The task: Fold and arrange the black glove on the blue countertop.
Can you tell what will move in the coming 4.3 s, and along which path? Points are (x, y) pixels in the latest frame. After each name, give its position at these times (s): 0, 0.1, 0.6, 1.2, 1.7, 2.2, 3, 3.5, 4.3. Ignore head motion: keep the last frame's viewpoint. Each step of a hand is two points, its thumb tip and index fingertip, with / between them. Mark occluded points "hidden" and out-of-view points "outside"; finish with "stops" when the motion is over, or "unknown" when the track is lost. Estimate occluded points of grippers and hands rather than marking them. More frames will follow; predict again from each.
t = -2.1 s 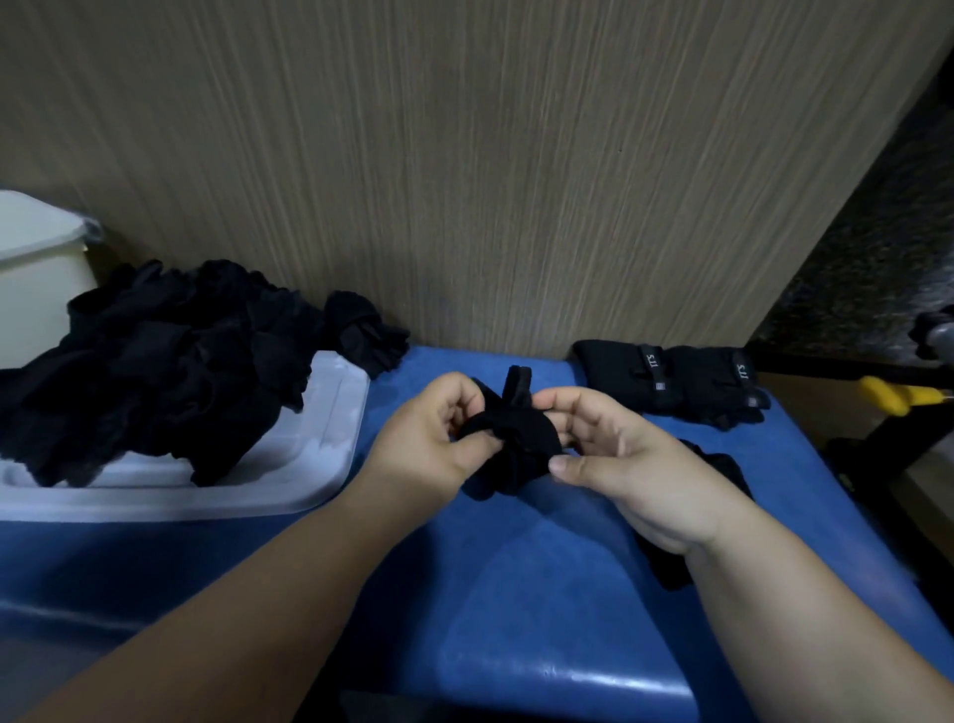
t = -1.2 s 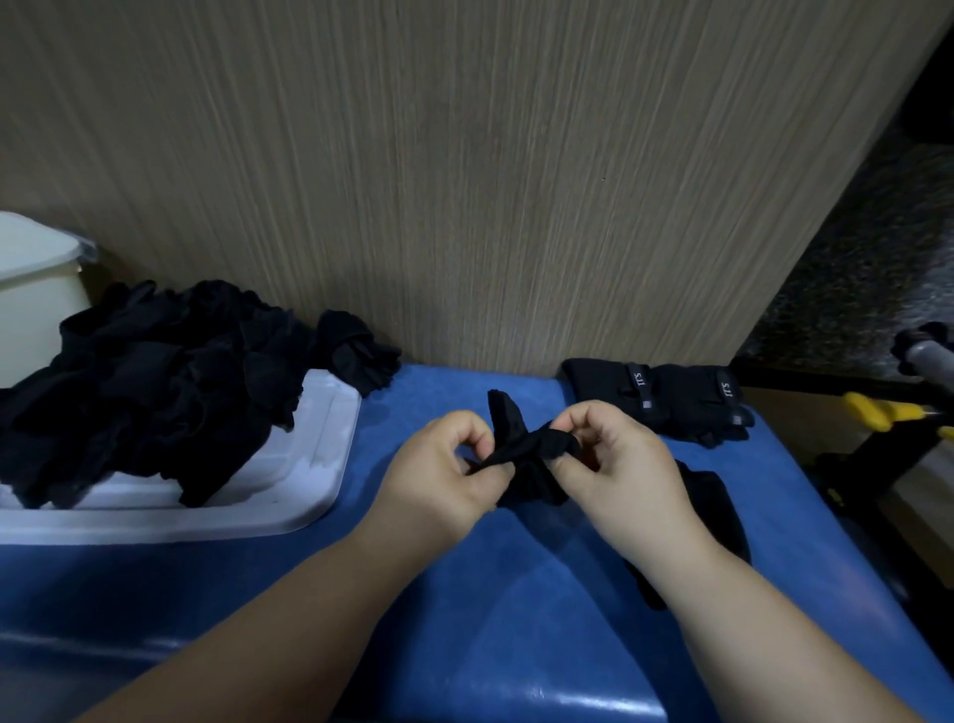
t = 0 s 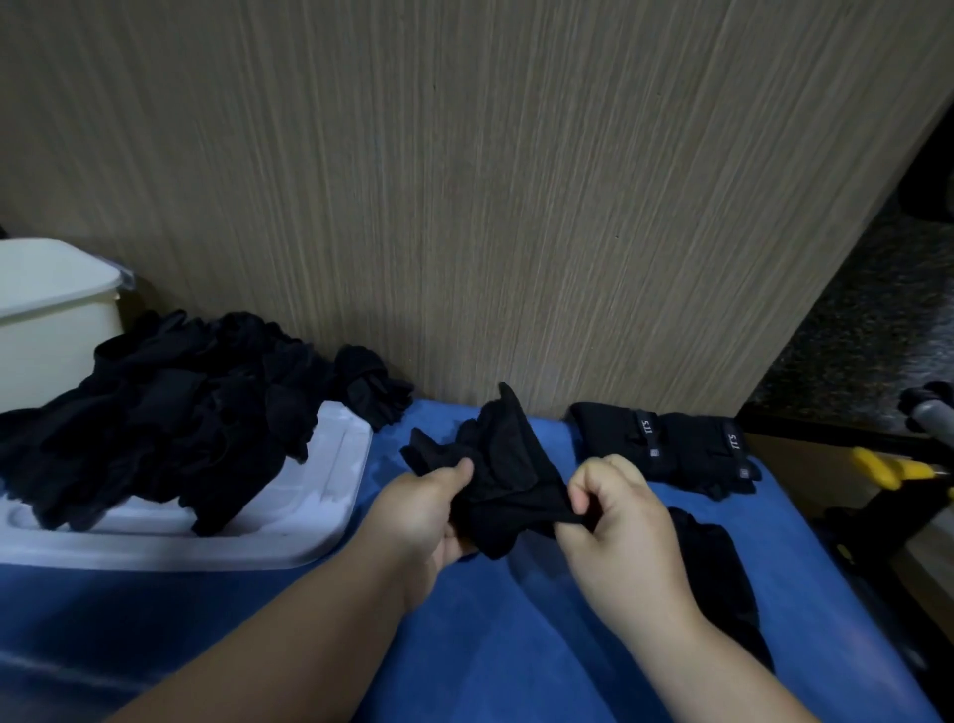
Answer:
black fingerless glove: (501, 477) (498, 477) (511, 488) (498, 528) (493, 532) (494, 537) (526, 543) (543, 540) (552, 549)
black fingerless glove: (715, 581) (715, 581) (715, 581) (715, 581) (715, 581) (715, 581) (715, 581) (700, 592) (652, 565)
left hand: (473, 468)/(486, 471) (461, 461)/(475, 464) (518, 477)/(521, 460) (471, 497)/(442, 465) (475, 482)/(443, 448) (481, 502)/(487, 510) (498, 537)/(529, 506) (532, 538)/(545, 504) (537, 532)/(557, 498)
right hand: (562, 516)/(582, 523) (548, 520)/(571, 524) (532, 504)/(558, 466) (531, 524)/(509, 482) (487, 570)/(474, 508) (484, 567)/(476, 509) (532, 564)/(512, 510) (699, 534)/(741, 552) (653, 468)/(627, 493)

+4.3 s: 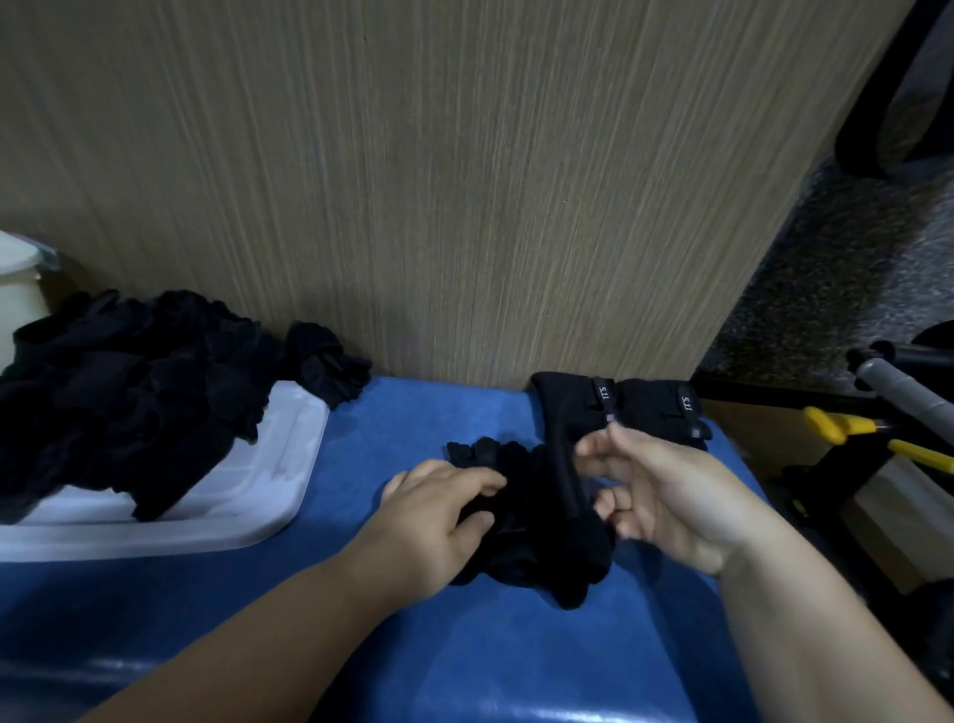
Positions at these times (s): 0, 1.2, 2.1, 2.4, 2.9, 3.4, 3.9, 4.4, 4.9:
black fingerless glove: (507, 514) (480, 508) (489, 518) (492, 519) (486, 522) (497, 503) (495, 480) (490, 489) (490, 501)
black fingerless glove: (574, 514) (491, 476) (486, 504) (489, 503) (490, 501) (507, 496) (493, 469) (481, 481) (483, 496)
left hand: (492, 499)/(512, 465) (461, 448)/(454, 424) (476, 505)/(497, 460) (472, 509)/(488, 464) (415, 526)/(481, 468) (471, 490)/(470, 499) (481, 513)/(478, 472) (452, 467)/(444, 418) (449, 501)/(458, 431)
right hand: (600, 429)/(576, 455) (534, 457)/(543, 431) (502, 505)/(496, 448) (512, 506)/(515, 449) (581, 507)/(526, 478) (537, 580)/(508, 492) (511, 489)/(506, 477) (519, 457)/(565, 501) (520, 476)/(534, 417)

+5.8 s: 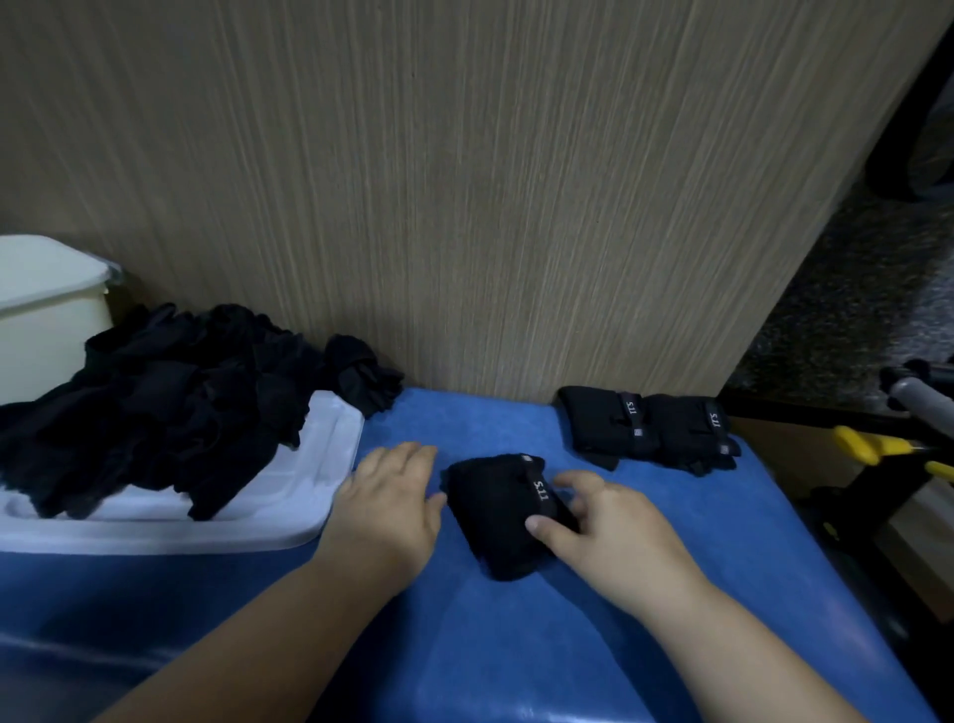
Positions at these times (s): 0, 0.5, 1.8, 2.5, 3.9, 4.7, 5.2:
black fingerless glove: (499, 516) (497, 500) (536, 406) (537, 407) (525, 412) stops
black fingerless glove: (502, 510) (500, 493) (540, 403) (541, 405) (526, 406) stops
black fingerless glove: (359, 376) (359, 376) (359, 376) (359, 376) (355, 373) (475, 513) (487, 533)
left hand: (439, 481)/(433, 439) (480, 474)/(460, 490) (531, 398)/(546, 376) (541, 414)/(543, 383) (324, 411)/(315, 375) (451, 492)/(455, 452) (469, 489)/(471, 492)
right hand: (528, 515)/(543, 481) (514, 491)/(544, 458) (550, 402)/(554, 375) (550, 408)/(555, 382) (370, 393)/(371, 399) (499, 509)/(520, 490) (507, 517)/(509, 494)

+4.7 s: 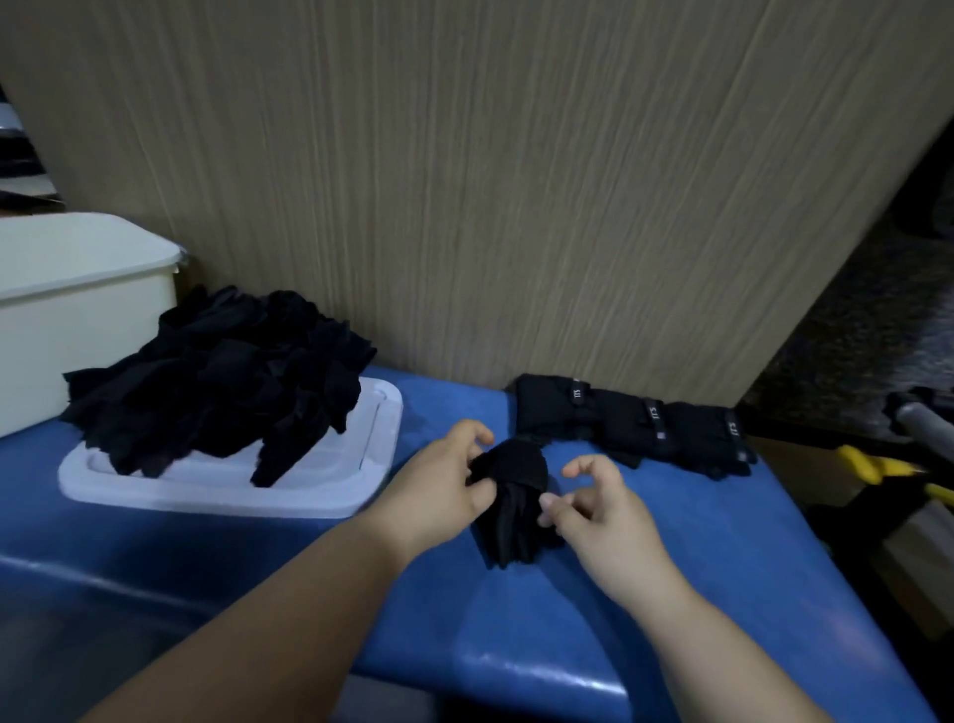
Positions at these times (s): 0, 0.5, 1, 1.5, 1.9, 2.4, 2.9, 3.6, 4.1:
black fingerless glove: (514, 499) (530, 517) (545, 529) (552, 579) (545, 555) (546, 517) (543, 550) (531, 503) (548, 532)
left hand: (493, 479)/(498, 442) (513, 476)/(516, 478) (518, 472)/(531, 477) (526, 481)/(533, 488) (537, 477)/(521, 483) (524, 498)/(528, 490) (529, 472)/(515, 456) (520, 483)/(509, 461) (515, 511)/(484, 440)
right hand: (538, 496)/(559, 480) (546, 504)/(552, 481) (564, 487)/(563, 500) (584, 473)/(584, 458) (568, 495)/(562, 469) (565, 501)/(579, 444) (554, 506)/(554, 491) (583, 488)/(580, 500) (565, 498)/(575, 464)

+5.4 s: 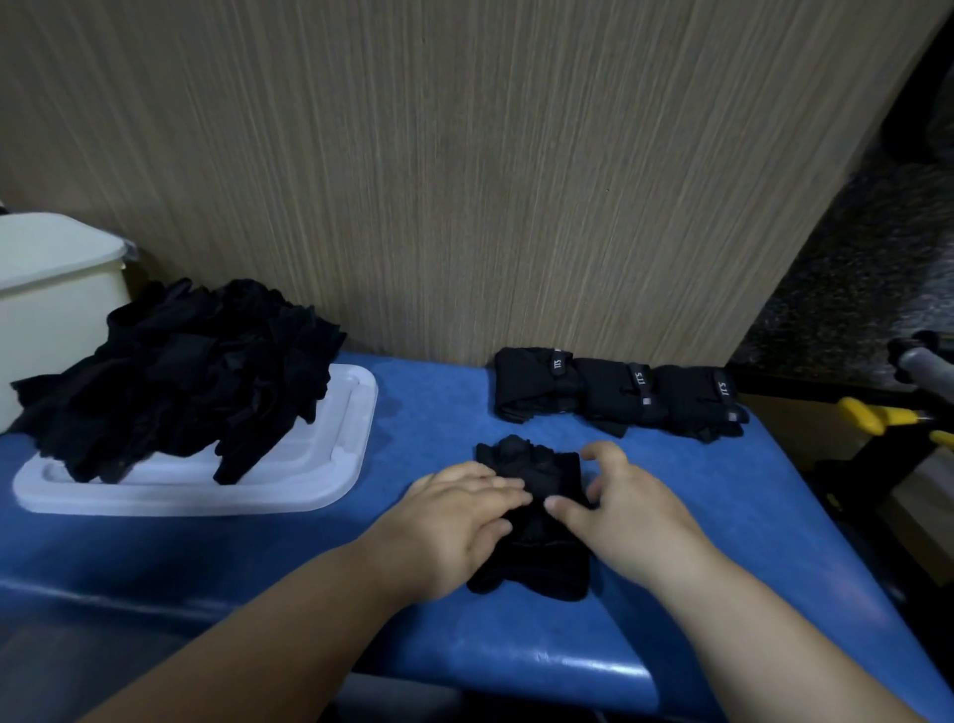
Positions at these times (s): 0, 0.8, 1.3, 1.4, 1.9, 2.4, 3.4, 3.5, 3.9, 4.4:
black fingerless glove: (534, 517) (657, 524) (661, 524) (659, 525) (687, 515) stops
black fingerless glove: hidden hidden hidden hidden hidden (287, 388) (503, 430) (497, 426) (501, 411) (551, 424)
left hand: (510, 518)/(535, 484) (646, 535)/(650, 481) (644, 523)/(621, 447) (615, 506)/(590, 433) (318, 429)/(308, 410) (255, 417)/(248, 371) (507, 462)/(504, 440) (526, 465)/(515, 434) (493, 416)/(501, 396) (527, 457)/(552, 421)
right hand: (545, 491)/(577, 444) (661, 498)/(666, 446) (672, 498)/(672, 445) (675, 474)/(655, 429) (416, 461)/(398, 456) (277, 386)/(304, 355) (507, 461)/(532, 431) (503, 481)/(510, 439) (542, 437)/(562, 397) (556, 444)/(579, 415)

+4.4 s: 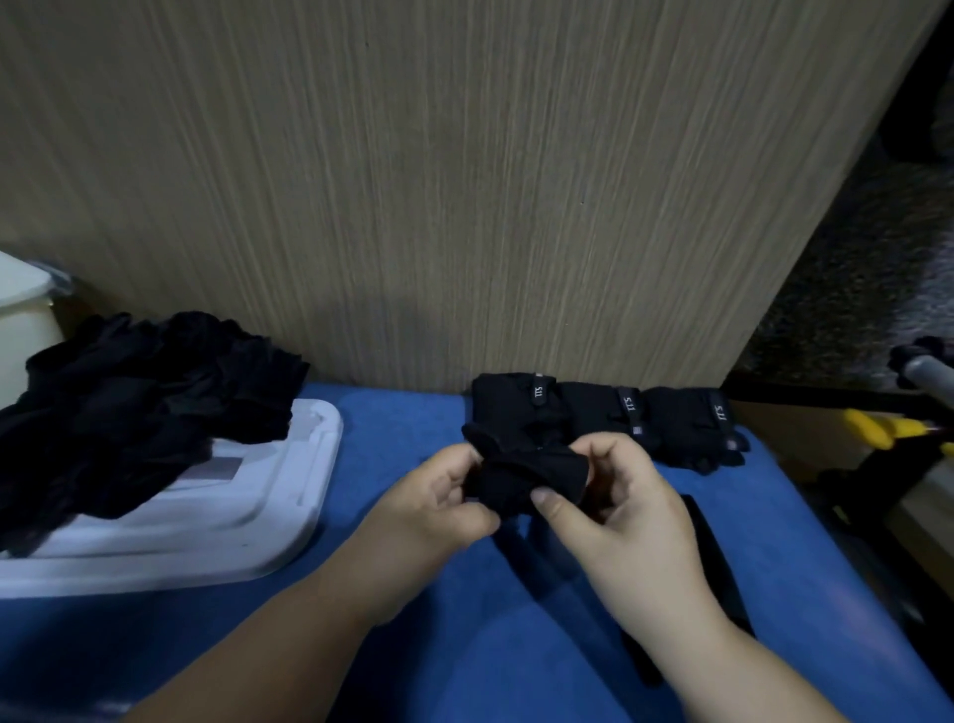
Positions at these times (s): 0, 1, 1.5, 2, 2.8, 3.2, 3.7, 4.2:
black fingerless glove: (707, 574) (707, 574) (707, 574) (707, 574) (707, 574) (671, 578) (676, 573) (556, 560)
black fingerless glove: (525, 473) (489, 503) (476, 534) (489, 561) (483, 557) (518, 566) (546, 577) (512, 612)
left hand: (498, 514)/(526, 468) (471, 480)/(502, 484) (478, 532)/(487, 497) (465, 544)/(430, 474) (456, 547)/(478, 536) (493, 562)/(514, 543) (524, 582)/(541, 564) (486, 514)/(484, 559)
right hand: (531, 496)/(555, 463) (532, 530)/(520, 503) (491, 508)/(528, 469) (521, 531)/(530, 451) (478, 599)/(467, 524) (678, 522)/(716, 532) (652, 539)/(661, 537) (605, 528)/(614, 527)

